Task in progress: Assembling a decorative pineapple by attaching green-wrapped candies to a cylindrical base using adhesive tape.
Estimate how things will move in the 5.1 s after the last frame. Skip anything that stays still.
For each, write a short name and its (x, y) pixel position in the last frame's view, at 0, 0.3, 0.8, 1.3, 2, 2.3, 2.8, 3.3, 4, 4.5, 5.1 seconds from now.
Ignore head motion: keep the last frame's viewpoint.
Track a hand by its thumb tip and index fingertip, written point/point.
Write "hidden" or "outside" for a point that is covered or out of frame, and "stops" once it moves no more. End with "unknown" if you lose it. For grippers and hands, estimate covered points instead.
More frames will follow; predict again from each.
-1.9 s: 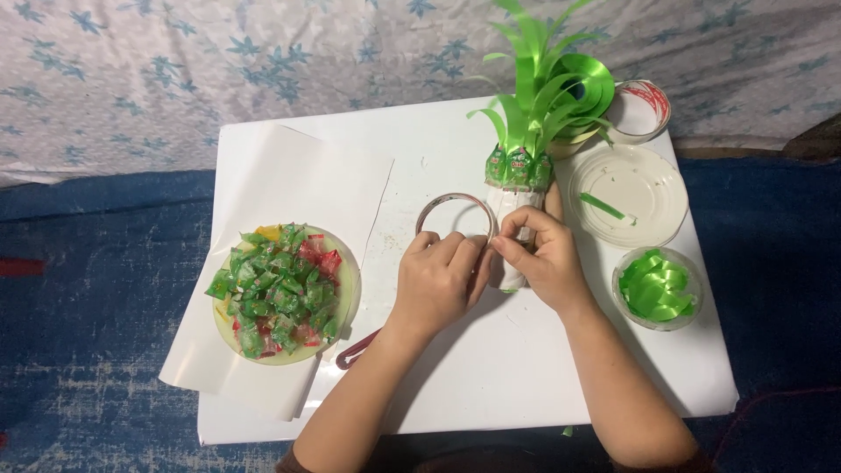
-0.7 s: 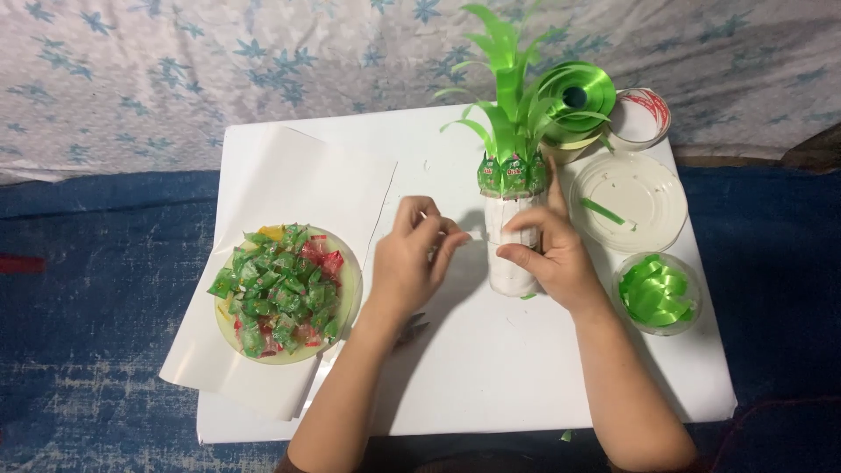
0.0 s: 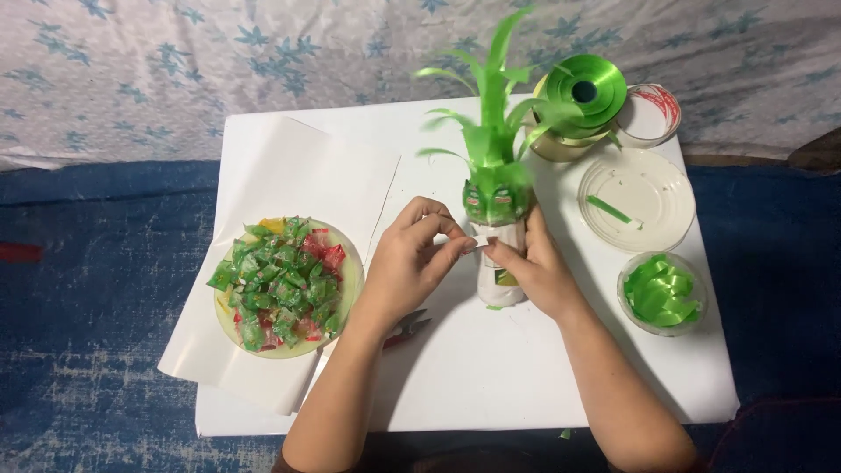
pineapple craft with white cylinder and green ribbon leaves: (497, 201) (491, 210) (490, 214) (492, 215) (493, 215) (501, 209) (502, 217) (500, 225) (501, 230) stops
left hand: (471, 238)/(461, 242) (474, 236)/(465, 243) (471, 236)/(460, 245) (469, 237)/(457, 245) (474, 237)/(461, 241) (476, 245)/(453, 223) (472, 245)/(457, 250) (472, 246)/(458, 254) (476, 252)/(461, 258) (480, 254)/(461, 260) (484, 260)/(466, 266)
right hand: (484, 248)/(502, 191) (474, 259)/(499, 195) (479, 250)/(491, 195) (481, 250)/(487, 199) (488, 232)/(491, 198) (507, 226)/(501, 209) (513, 223)/(499, 211) (516, 236)/(493, 215) (498, 263)/(481, 227) (492, 254)/(505, 187) (512, 260)/(539, 177)

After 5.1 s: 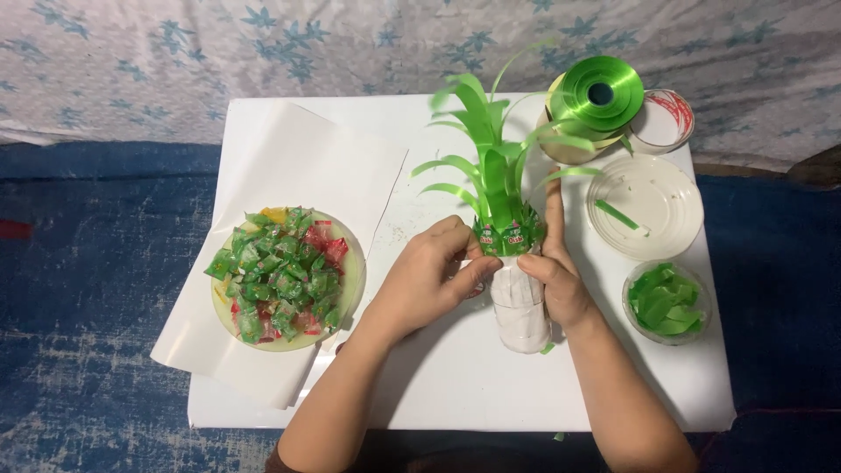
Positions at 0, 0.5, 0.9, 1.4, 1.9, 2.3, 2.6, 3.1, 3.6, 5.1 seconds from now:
pineapple craft with white cylinder and green ribbon leaves: (509, 236) (521, 234) (525, 244) (531, 251) (529, 251) (515, 245) (528, 242) (526, 244) (513, 239) (532, 242)
left hand: (494, 262)/(475, 268) (489, 263)/(471, 270) (493, 270)/(482, 270) (501, 268)/(491, 271) (495, 263)/(476, 275) (498, 275)/(479, 282) (503, 273)/(492, 278) (501, 267)/(491, 277) (497, 261)/(480, 279) (498, 261)/(483, 278)
right hand: (521, 263)/(551, 179) (547, 254)/(531, 192) (553, 267)/(515, 223) (549, 293)/(517, 221) (533, 288)/(514, 217) (507, 263)/(511, 209) (521, 243)/(506, 213) (525, 246)/(504, 213) (531, 236)/(510, 204) (528, 245)/(519, 210)

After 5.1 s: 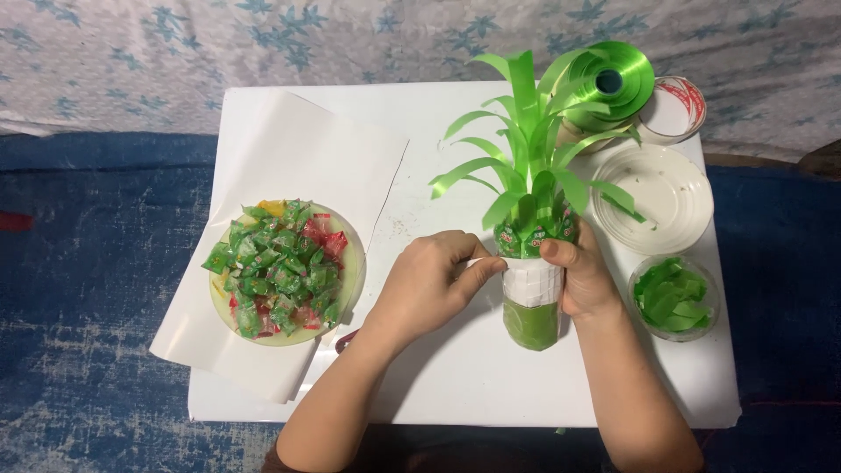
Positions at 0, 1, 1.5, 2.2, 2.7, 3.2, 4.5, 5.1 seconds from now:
pineapple craft with white cylinder and green ribbon leaves: (535, 236) (518, 231) (537, 227) stops
left hand: (499, 257)/(483, 274) (499, 256)/(486, 261) (504, 262)/(489, 261) (500, 257)/(486, 263) (500, 265)/(487, 253) (505, 273)/(497, 269) (490, 246)/(485, 258) (486, 241)/(487, 246)
right hand: (531, 240)/(521, 203) (496, 257)/(526, 186) (525, 242)/(522, 195) (544, 246)/(517, 196) (573, 215)/(543, 176) (521, 253)/(518, 192) (517, 263)/(530, 204) (507, 254)/(537, 189)

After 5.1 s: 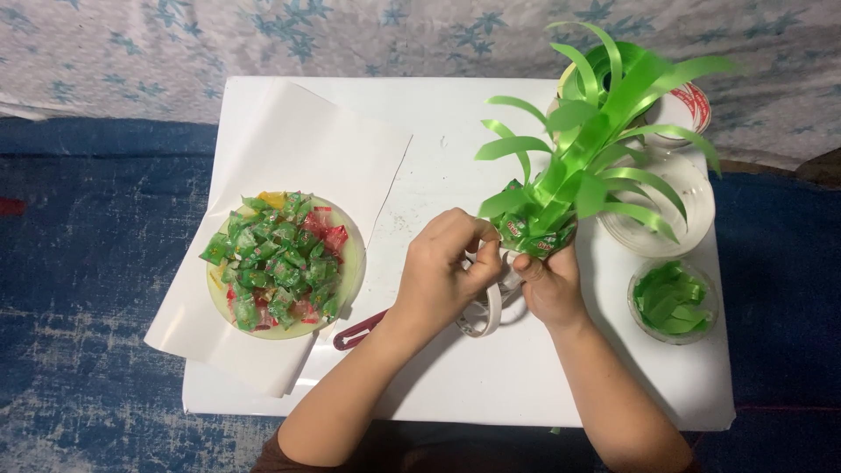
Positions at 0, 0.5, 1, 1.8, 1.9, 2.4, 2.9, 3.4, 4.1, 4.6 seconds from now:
pineapple craft with white cylinder and green ribbon leaves: (537, 229) (543, 226) (539, 230) (554, 229) (557, 219) (560, 212) (546, 224) (542, 231) (541, 229) (522, 224)
thin roll of double-sided tape: (481, 306) (487, 302) (486, 285) (528, 328) (516, 311) hidden hidden hidden hidden (480, 284)
left hand: (492, 238)/(492, 244) (496, 244)/(498, 242) (484, 241)/(486, 245) (452, 215)/(465, 206) (458, 217)/(464, 222) (489, 264)/(501, 215) (500, 250)/(484, 256) (506, 254)/(486, 263) (509, 258)/(483, 265) (496, 246)/(488, 239)
right hand: (511, 253)/(543, 188) (521, 253)/(548, 186) (510, 257)/(518, 208) (592, 263)/(538, 178) (570, 249)/(559, 180) (544, 232)/(591, 172) (535, 236)/(553, 177) (548, 237)/(533, 178) (512, 261)/(544, 186) (500, 242)/(520, 225)

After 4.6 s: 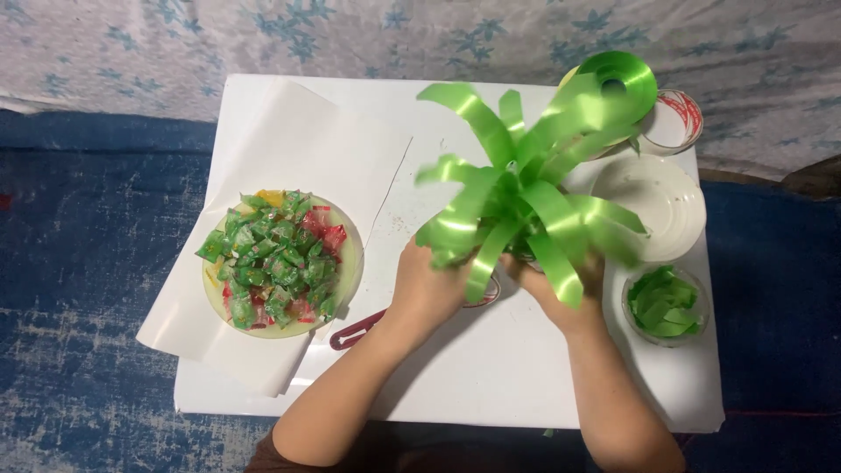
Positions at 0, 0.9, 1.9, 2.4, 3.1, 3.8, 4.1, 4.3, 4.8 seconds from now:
pineapple craft with white cylinder and green ribbon leaves: (520, 226) (557, 229) (675, 194) (532, 248) (632, 212) (595, 206) (580, 201) (536, 211) (522, 214)
thin roll of double-sided tape: (478, 285) (499, 312) (489, 224) (472, 212) (531, 211) (452, 228) (443, 252) stops
left hand: (495, 247)/(486, 240) (496, 236)/(508, 244) (448, 210)/(445, 168) (472, 267)/(480, 166) (449, 236)/(422, 146) (436, 195)/(443, 184) (431, 233)/(440, 194) (514, 265)/(495, 246) (519, 260)/(491, 250)
right hand: (498, 244)/(518, 227) (504, 248)/(565, 200) (683, 231)/(613, 178) (565, 273)/(523, 204) (661, 251)/(639, 161) (621, 235)/(585, 170) (575, 223)/(598, 164) (530, 230)/(558, 173) (515, 237)/(527, 186)

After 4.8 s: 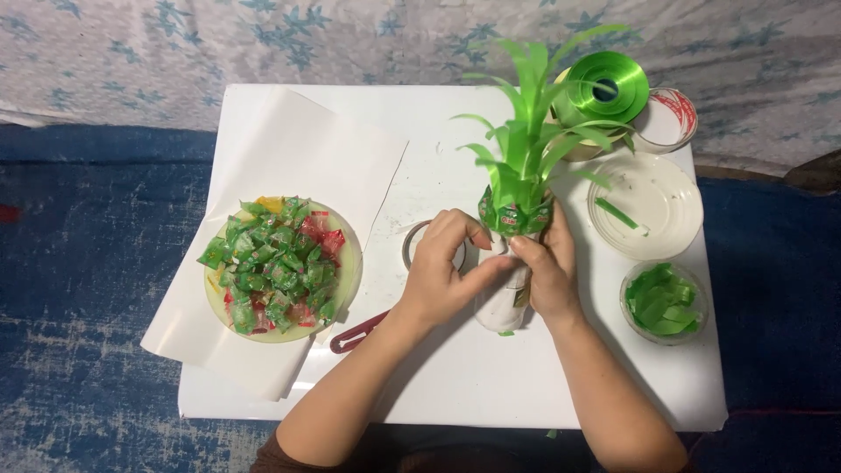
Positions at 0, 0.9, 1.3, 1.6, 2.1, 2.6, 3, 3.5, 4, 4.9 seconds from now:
pineapple craft with white cylinder and green ribbon leaves: (515, 214) (519, 192) (543, 171) (569, 164) (603, 170) (599, 167) (582, 163) (526, 189) (556, 198) (509, 202)
white tape backing strip: hidden (484, 230) (477, 217) (487, 212) (471, 202) (478, 288) (484, 361) stops
left hand: (511, 259)/(484, 250) (469, 232)/(458, 252) (440, 233)/(430, 248) (426, 235)/(418, 248) (365, 210)/(367, 225) (463, 265)/(458, 252) (501, 312)/(496, 321) (481, 243)/(491, 215) (482, 253)/(511, 217) (480, 277)/(480, 204)
right hand: (508, 237)/(520, 186) (526, 229)/(508, 193) (530, 229)/(531, 196) (550, 235)/(524, 211) (622, 241)/(543, 208) (613, 223)/(537, 177) (613, 217)/(520, 196) (563, 223)/(491, 203) (607, 239)/(490, 192) (500, 251)/(509, 198)

